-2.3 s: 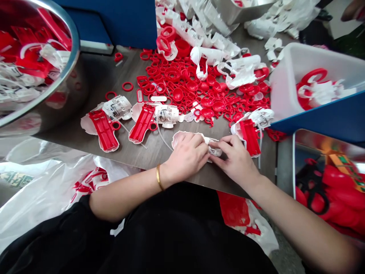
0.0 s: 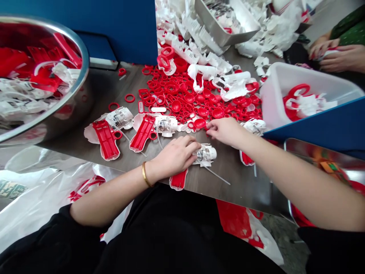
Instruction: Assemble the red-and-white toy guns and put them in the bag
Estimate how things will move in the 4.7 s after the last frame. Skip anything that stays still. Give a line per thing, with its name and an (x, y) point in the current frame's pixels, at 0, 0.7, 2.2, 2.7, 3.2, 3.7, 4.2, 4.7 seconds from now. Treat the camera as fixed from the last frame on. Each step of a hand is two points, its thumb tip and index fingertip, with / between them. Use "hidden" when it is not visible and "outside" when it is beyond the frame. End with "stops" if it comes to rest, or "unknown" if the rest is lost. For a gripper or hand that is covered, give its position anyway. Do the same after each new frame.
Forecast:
red-and-white toy gun half: (190, 158) (187, 156) (192, 140) stops
red-and-white toy gun half: (250, 134) (250, 134) (250, 134) (232, 149) (231, 161) stops
small red plastic part: (208, 127) (204, 153) hidden hidden hidden hidden hidden hidden
orange rectangular tool: (329, 167) (329, 167) outside outside (295, 137) (280, 136) (278, 135) (269, 135)
left hand: (197, 155)/(200, 149) (194, 152)/(197, 145) (237, 157)/(245, 144) (244, 180)/(247, 162) (237, 177)/(240, 156) (236, 174)/(242, 157) (238, 175)/(242, 156) (240, 175)/(245, 155)
right hand: (210, 131)/(207, 129) (203, 157)/(205, 158) (344, 179)/(348, 182) outside (244, 137)/(246, 132) (238, 138)/(242, 132) (240, 135)/(244, 131) (238, 136)/(239, 130)

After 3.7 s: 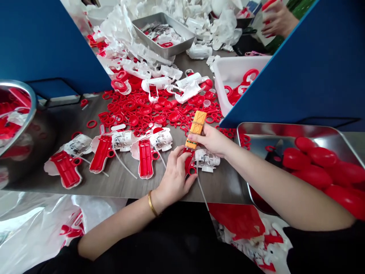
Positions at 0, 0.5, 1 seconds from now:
orange rectangular tool: (196, 129) (202, 128) (203, 128)

